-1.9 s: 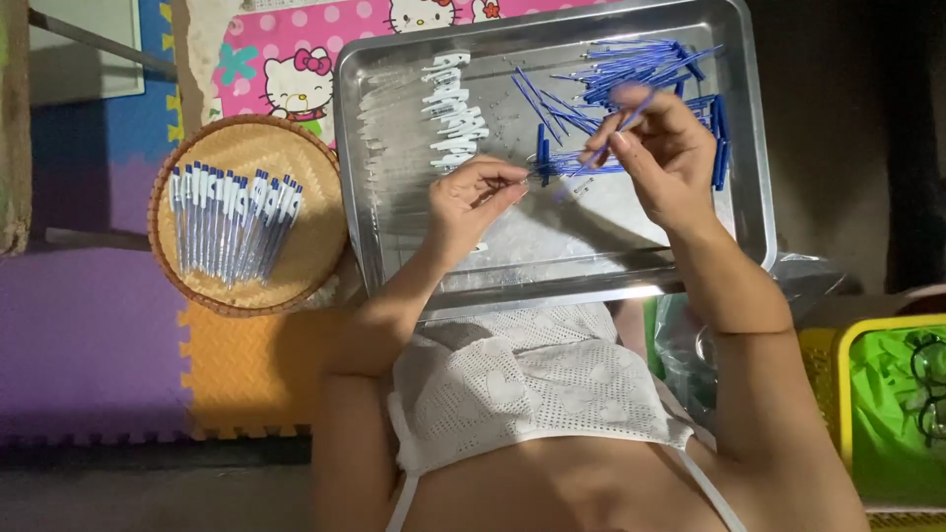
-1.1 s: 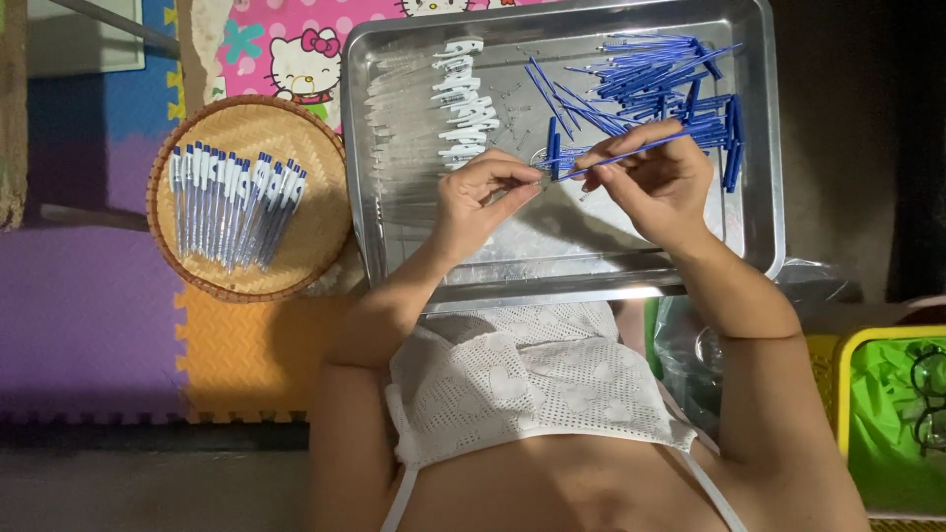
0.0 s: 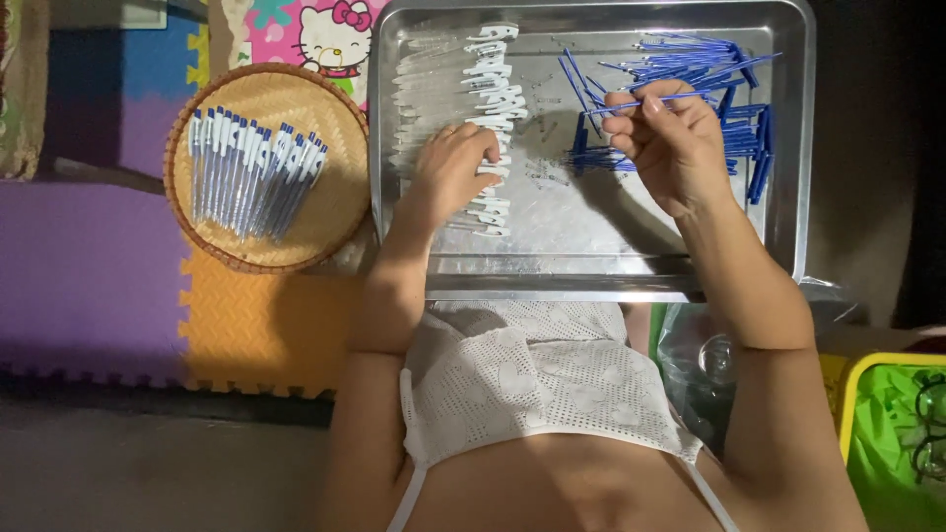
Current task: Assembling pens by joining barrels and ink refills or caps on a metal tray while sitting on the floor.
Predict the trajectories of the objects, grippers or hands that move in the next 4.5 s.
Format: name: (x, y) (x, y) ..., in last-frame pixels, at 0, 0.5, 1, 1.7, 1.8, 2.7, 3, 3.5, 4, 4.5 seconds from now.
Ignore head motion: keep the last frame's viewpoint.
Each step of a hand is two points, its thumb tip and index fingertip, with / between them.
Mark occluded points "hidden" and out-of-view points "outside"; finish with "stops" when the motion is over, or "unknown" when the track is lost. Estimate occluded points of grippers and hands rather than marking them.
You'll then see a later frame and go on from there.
thin blue ink refill: (647, 102) (635, 112) (621, 154) (611, 141) (612, 135) hidden hidden hidden hidden hidden
clear pen barrel with white top: hidden (463, 153) (502, 161) (546, 178) (550, 181) (515, 139) (517, 137) (519, 140) (522, 147) (545, 167)
blue pen plunger: (579, 142) (579, 142) (579, 142) (579, 142) (579, 142) (579, 142) (579, 142) (576, 153) (601, 135) (602, 154)
small metal spring: (593, 112) (585, 125) (558, 158) hidden hidden hidden hidden hidden hidden hidden
left hand: (493, 179)/(491, 160) (493, 181)/(486, 161) (546, 168)/(543, 153) (558, 185)/(575, 146) (562, 190)/(580, 142) (524, 132)/(537, 112) (524, 133)/(538, 115) (525, 134)/(540, 117) (541, 151)/(544, 125) (569, 179)/(569, 167)
right hand: (649, 102)/(646, 96) (635, 116)/(633, 107) (599, 157)/(596, 151) (598, 152)/(643, 79) (597, 146)/(672, 54) (607, 163)/(612, 152) (625, 144)/(628, 137) (576, 148)/(568, 143) (589, 162)/(579, 127) (604, 151)/(599, 138)

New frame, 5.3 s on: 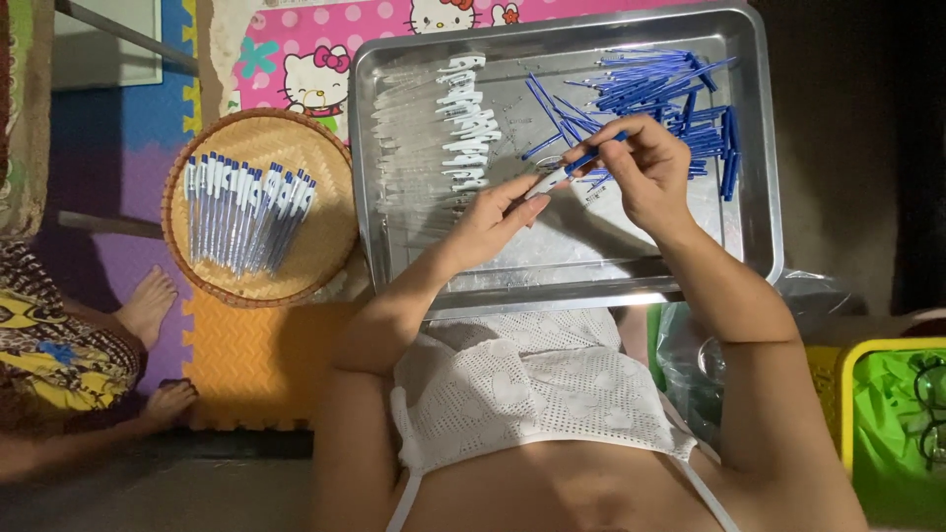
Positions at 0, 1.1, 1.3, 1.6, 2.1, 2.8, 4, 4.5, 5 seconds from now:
clear pen barrel with white top: (537, 189) (538, 178) (544, 178) (549, 177) (552, 185) (558, 187) (236, 194) hidden hidden
blue pen plunger: (594, 154) (555, 152) (562, 152) (567, 154) (572, 161) hidden hidden hidden hidden
left hand: (543, 200)/(558, 190) (541, 198)/(560, 178) (545, 197)/(563, 164) (546, 194)/(559, 178) (552, 198)/(565, 171) (560, 205)/(574, 188) (257, 203)/(247, 178) (473, 140)/(479, 133) (540, 141)/(540, 130)
right hand: (603, 140)/(597, 136) (566, 168)/(558, 135) (527, 200)/(536, 130) (528, 192)/(528, 155) (583, 142)/(545, 180) (579, 162)/(554, 203) (599, 117)/(569, 73) (593, 124)/(585, 112) (603, 131)/(608, 117)

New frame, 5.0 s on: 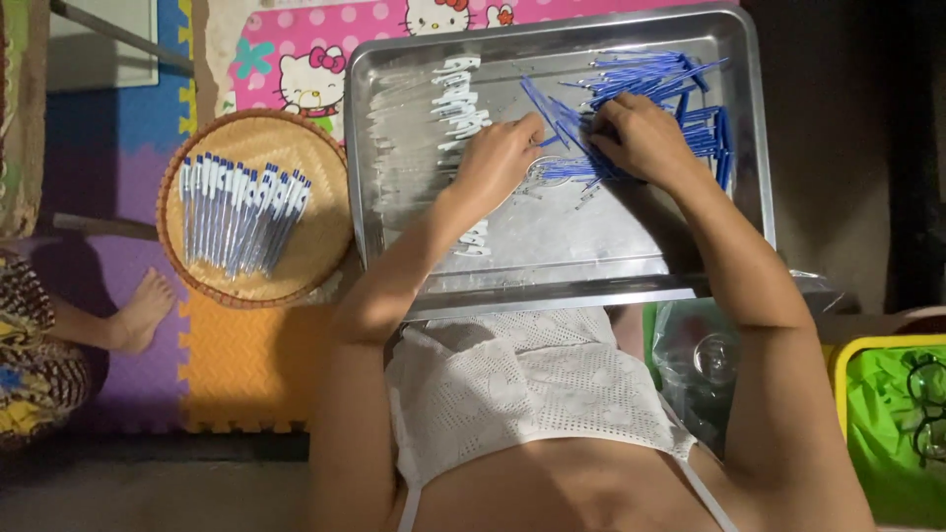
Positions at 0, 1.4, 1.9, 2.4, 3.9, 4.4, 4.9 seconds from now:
thin blue ink refill: hidden (658, 111) (629, 171) (616, 158) (595, 123) (603, 124) (608, 149)
clear pen barrel with white top: hidden hidden hidden hidden (439, 136) (446, 129) (491, 157)
small metal spring: hidden (547, 158) (542, 177) (545, 178) (550, 137) (552, 136) (549, 150)
left hand: (534, 150)/(533, 140) (535, 170)/(539, 154) (538, 179)/(534, 159) (540, 184)/(534, 163) (463, 160)/(461, 135) (473, 135)/(463, 128) (513, 153)/(509, 148)
right hand: (595, 141)/(600, 126) (675, 109)/(666, 97) (628, 139)/(608, 121) (612, 159)/(623, 145) (592, 123)/(592, 123) (599, 129)/(603, 119) (593, 147)/(598, 144)

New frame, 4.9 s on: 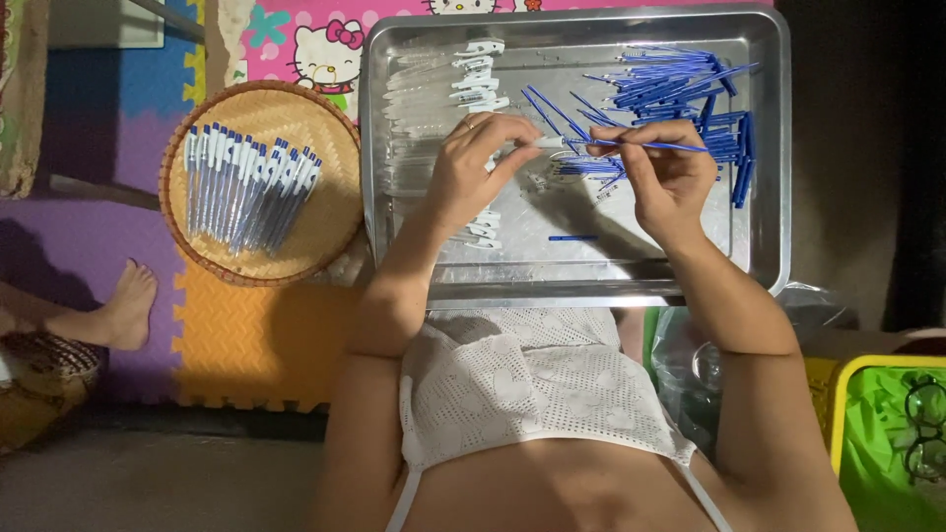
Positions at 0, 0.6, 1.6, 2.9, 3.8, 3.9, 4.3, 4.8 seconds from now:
thin blue ink refill: (639, 145) (617, 135) hidden hidden hidden hidden hidden hidden
clear pen barrel with white top: (514, 146) (560, 173) (542, 159) (577, 181) (581, 192) (580, 192) (587, 191) (593, 197)
blue pen plunger: (572, 238) (572, 238) (615, 172) (668, 159) (644, 153) (638, 153) (649, 149) (648, 157)
left hand: (538, 143)/(534, 138) (564, 185)/(575, 150) (541, 167)/(547, 132) (567, 205)/(578, 173) (573, 208)/(584, 181) (571, 208)/(580, 180) (582, 212)/(591, 180) (585, 220)/(595, 184)
right hand: (624, 142)/(629, 139) (609, 141)/(659, 66) (615, 186)/(617, 132) (673, 159)/(665, 147) (625, 164)/(621, 158) (618, 164)/(615, 159) (659, 144)/(646, 122) (663, 141)/(651, 139)

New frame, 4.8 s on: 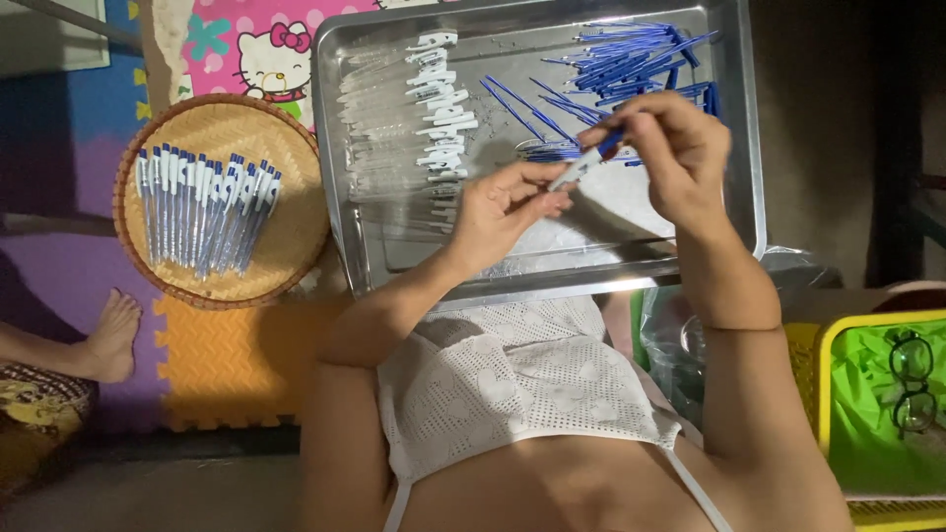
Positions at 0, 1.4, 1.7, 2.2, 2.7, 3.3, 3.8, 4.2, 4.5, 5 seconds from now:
clear pen barrel with white top: (562, 182) (583, 210) (582, 211) (579, 211) (582, 215) (583, 213) (581, 213) (581, 220) stops
blue pen plunger: (613, 137) (658, 134) (649, 139) (634, 141) (636, 146) (640, 154) (640, 142) (644, 150) (636, 150) (637, 155)
left hand: (556, 205)/(563, 168) (586, 242)/(599, 201) (586, 241)/(601, 202) (581, 239)/(591, 207) (581, 239)/(595, 206) (580, 244)/(595, 206) (576, 241)/(588, 206) (578, 246)/(591, 216) stops
right hand: (628, 119)/(615, 118) (650, 136)/(630, 124) (655, 137)/(648, 114) (631, 148)/(637, 133) (638, 149)/(627, 133) (638, 160)/(638, 139) (657, 140)/(656, 114) (645, 152)/(652, 137) (638, 157)/(647, 137) (640, 161)/(640, 145)

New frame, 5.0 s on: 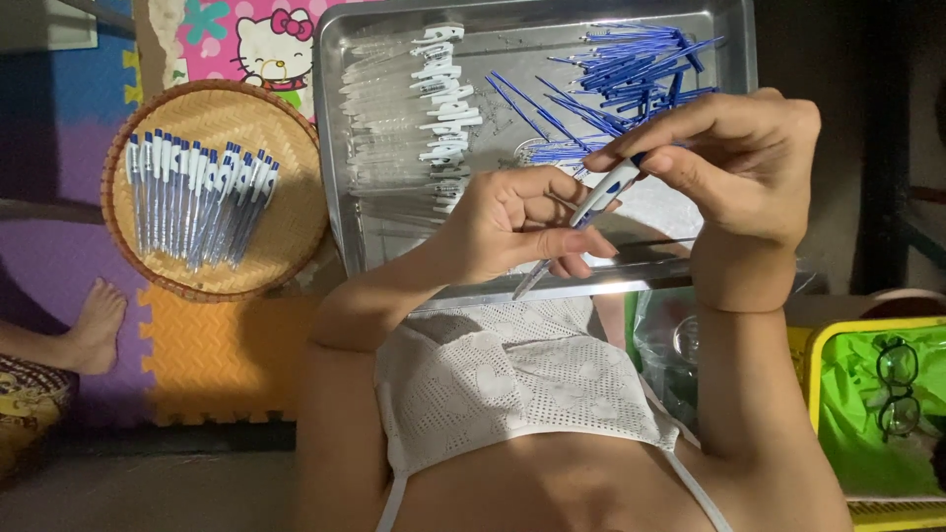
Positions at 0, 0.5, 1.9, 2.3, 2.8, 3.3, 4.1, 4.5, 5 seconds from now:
clear pen barrel with white top: (579, 223) (578, 219) (588, 219) (586, 221) (587, 232) (582, 228) (569, 218) (575, 183) (584, 147)
blue pen plunger: (639, 158) (650, 154) (710, 161) (704, 156) (676, 164) (656, 164) (625, 150) (613, 146) (634, 104)
left hand: (577, 247)/(593, 217) (578, 241)/(593, 215) (586, 248)/(603, 216) (584, 253)/(602, 219) (583, 259)/(601, 226) (588, 257)/(597, 222) (574, 245)/(578, 213) (573, 223)/(571, 190) (554, 185)/(563, 153)
right hand: (641, 164)/(641, 148) (668, 149)/(668, 134) (779, 130)/(798, 106) (772, 132)/(794, 107) (720, 153)/(728, 130) (679, 152)/(686, 135) (639, 157)/(633, 142) (601, 169)/(622, 133) (555, 171)/(556, 106)

